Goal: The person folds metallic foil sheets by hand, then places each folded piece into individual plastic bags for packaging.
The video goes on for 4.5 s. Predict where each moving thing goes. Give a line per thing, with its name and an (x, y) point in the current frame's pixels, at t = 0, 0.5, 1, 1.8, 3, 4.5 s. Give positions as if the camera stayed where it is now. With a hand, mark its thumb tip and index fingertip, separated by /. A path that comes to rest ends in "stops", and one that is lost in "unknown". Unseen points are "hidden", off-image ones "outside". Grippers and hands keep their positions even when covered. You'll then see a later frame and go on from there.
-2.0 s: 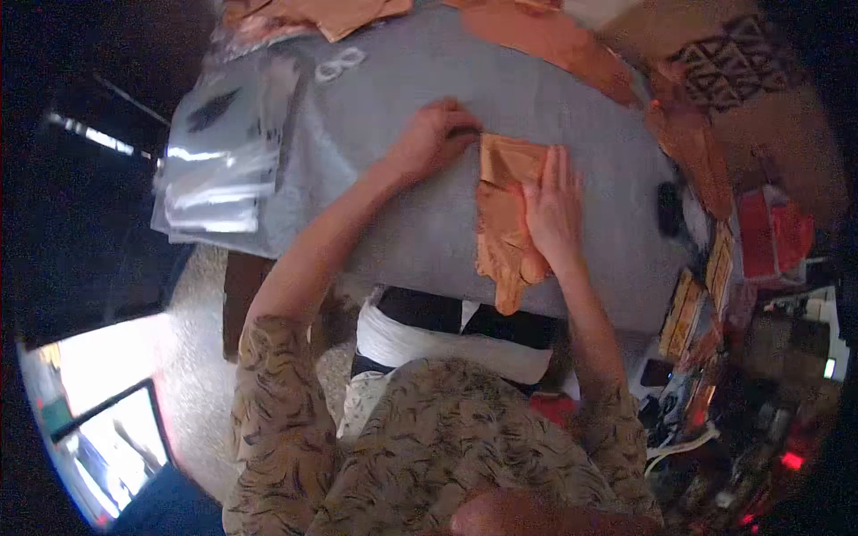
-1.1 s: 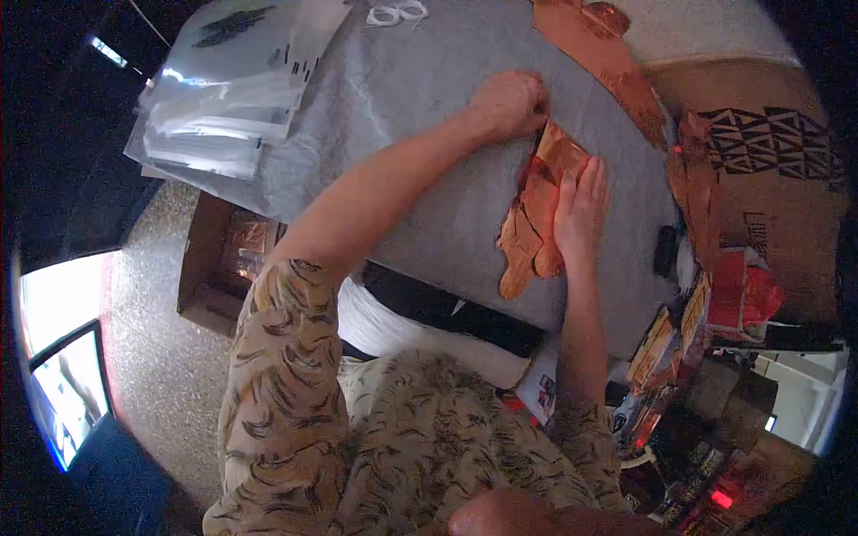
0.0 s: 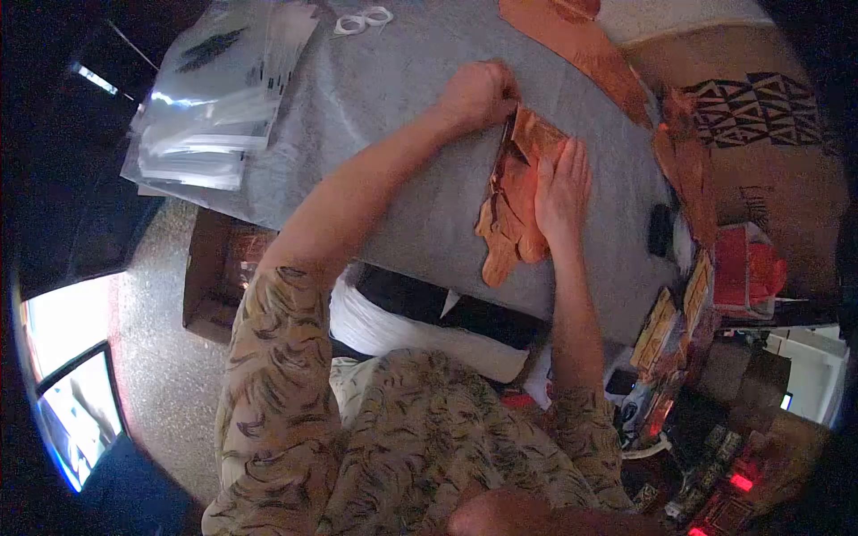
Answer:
folded copper foil sheets: (524, 190) (522, 189) (524, 196) (541, 212) (532, 196) (534, 194)
left hand: (510, 106)/(512, 97) (512, 101)/(511, 93) (532, 154)/(549, 130) (718, 237)/(752, 171) (496, 191)/(504, 163) (532, 159)/(553, 118)
right hand: (544, 155)/(575, 138) (547, 157)/(579, 139) (550, 160)/(580, 141) (560, 163)/(568, 133) (529, 175)/(537, 136) (596, 198)/(602, 172)

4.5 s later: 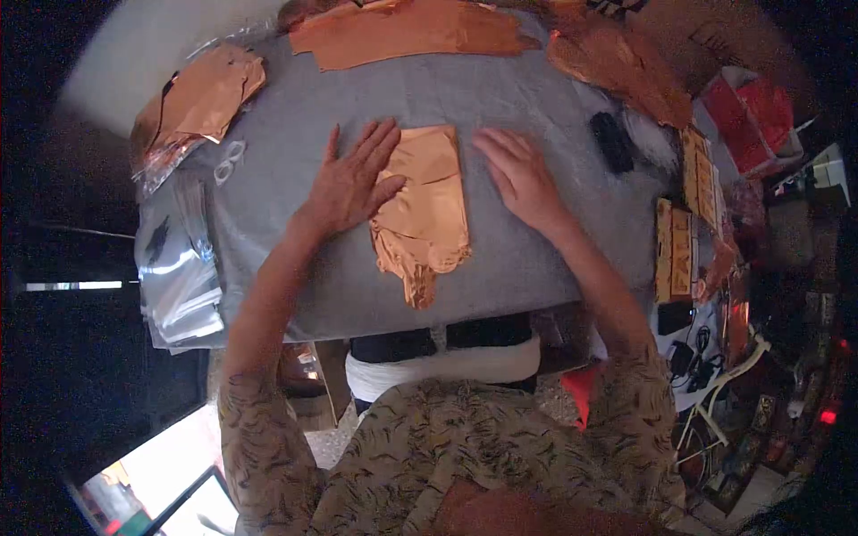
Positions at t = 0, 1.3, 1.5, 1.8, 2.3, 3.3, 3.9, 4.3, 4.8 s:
folded copper foil sheets: (421, 208) (419, 209) (412, 210) (413, 207) (407, 210) (418, 207) (423, 193) (424, 181) (422, 176)
left hand: (398, 179)/(392, 130) (399, 182)/(411, 143) (384, 171)/(389, 128) (332, 213)/(335, 196) (344, 222)/(347, 197) (366, 221)/(376, 204) (371, 213)/(380, 195) stops
right hand: (489, 167)/(474, 140) (479, 188)/(449, 183) (473, 191)/(443, 187) (475, 192)/(448, 188) (473, 190)/(448, 186) (486, 193)/(459, 179) (476, 209)/(469, 184) (473, 219)/(472, 183) (472, 201)/(467, 175)

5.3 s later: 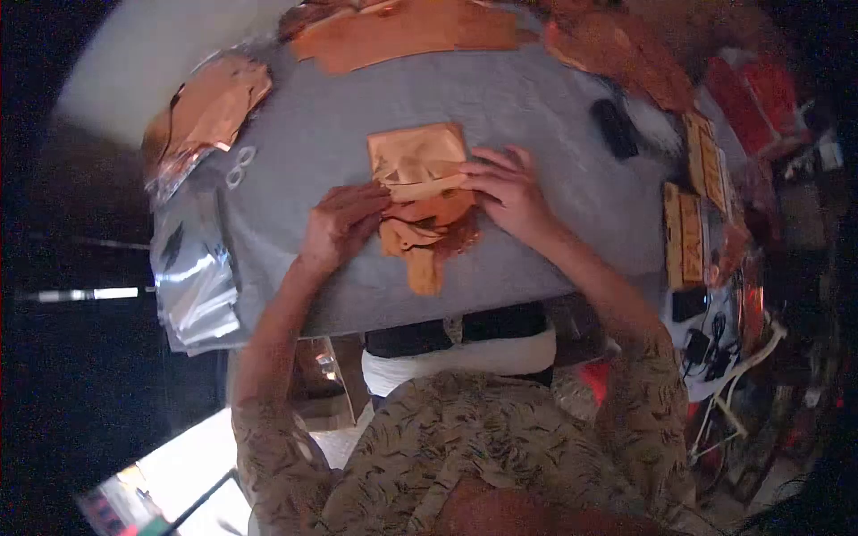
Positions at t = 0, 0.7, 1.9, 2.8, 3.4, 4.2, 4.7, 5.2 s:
folded copper foil sheets: (422, 198) (416, 199) (414, 197) (415, 202) (405, 205) stops
left hand: (377, 215)/(386, 198) (373, 158)/(359, 161) (375, 159)/(364, 170) (374, 165)/(371, 155) (370, 163)/(368, 151) (365, 145)/(365, 153) (369, 160)/(368, 150) (369, 164)/(366, 146)
right hand: (477, 194)/(466, 183) (474, 193)/(457, 186) (469, 191)/(453, 185) (447, 153)/(436, 116) (395, 173)/(408, 127) (392, 174)/(392, 132) (393, 174)/(392, 134) unknown

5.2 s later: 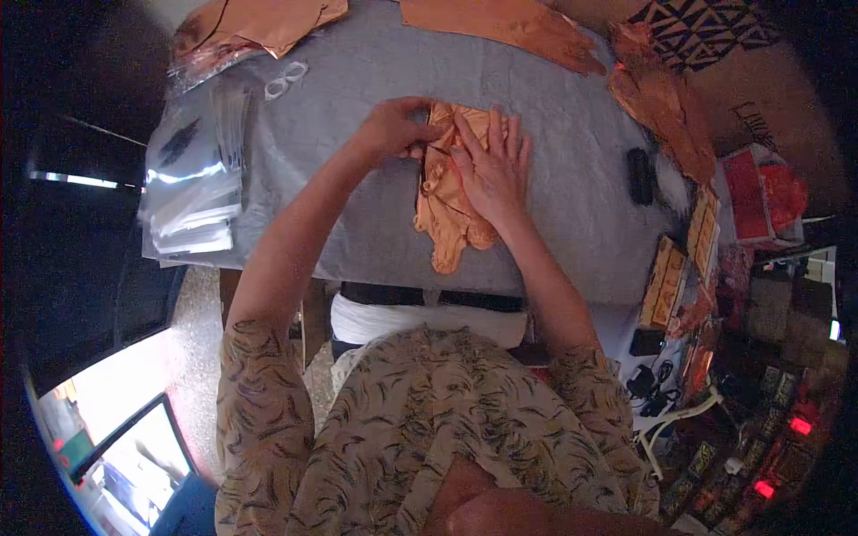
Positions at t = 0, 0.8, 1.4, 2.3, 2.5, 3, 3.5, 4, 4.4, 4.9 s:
folded copper foil sheets: (454, 182) (453, 185) (455, 181) (456, 178) (464, 180) (473, 180) (478, 181) (483, 180) (470, 181) (464, 177)
left hand: (443, 130)/(439, 110) (440, 140)/(460, 110) (432, 148)/(446, 106) (440, 138)/(463, 107) (440, 140)/(466, 111) (446, 138)/(472, 123) (451, 140)/(478, 126) (450, 140)/(477, 125) (446, 142)/(470, 126) (431, 140)/(449, 101)

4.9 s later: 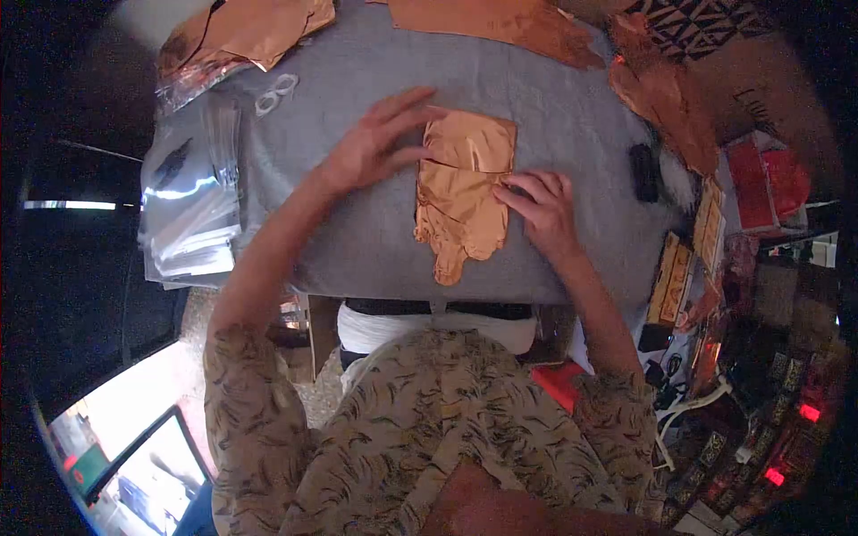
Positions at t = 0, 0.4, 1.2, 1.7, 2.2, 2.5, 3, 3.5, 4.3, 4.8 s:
folded copper foil sheets: (464, 188) (465, 187) (475, 169) (469, 189) (470, 193) (470, 194) (462, 193) stops
left hand: (428, 154)/(444, 113) (394, 208)/(424, 195) (421, 201)/(435, 185) (398, 165)/(399, 152) (444, 150)/(416, 152) (444, 152)/(419, 151) (443, 153)/(419, 148) (439, 153)/(431, 148) (433, 153)/(428, 122) (432, 160)/(425, 120)
right hand: (514, 202)/(500, 189) (518, 201)/(499, 189) (525, 203)/(519, 177) (516, 203)/(513, 191) (524, 206)/(518, 193) (530, 179)/(530, 145) (468, 162)/(500, 124) (463, 165)/(485, 124) (428, 169)/(438, 120) (429, 175)/(427, 135)

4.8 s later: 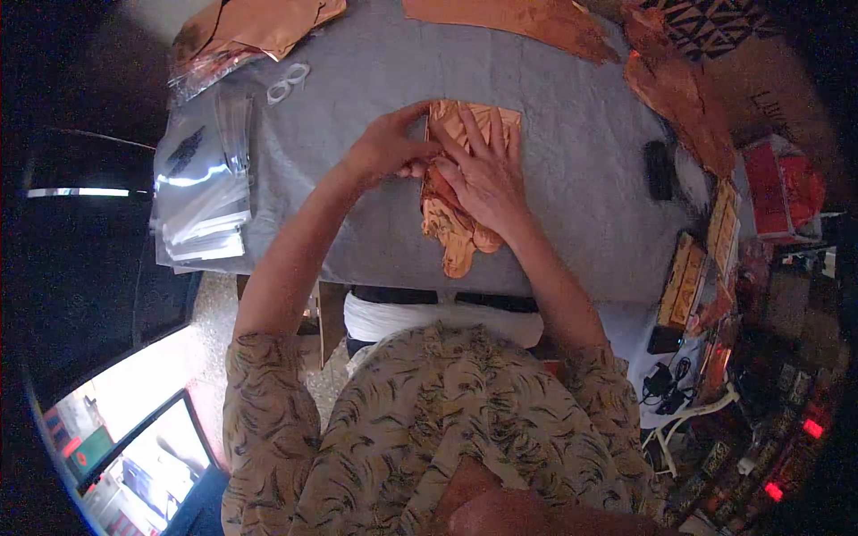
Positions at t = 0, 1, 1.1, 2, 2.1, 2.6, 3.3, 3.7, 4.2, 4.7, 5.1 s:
left hand: (441, 148)/(436, 110) (412, 102)/(424, 86) (416, 99)/(425, 89) (432, 100)/(429, 79) (432, 97)/(429, 75) (436, 105)/(445, 86) (433, 146)/(439, 119) (434, 154)/(444, 132) (432, 153)/(438, 138) (427, 149)/(433, 137) (417, 143)/(435, 132)

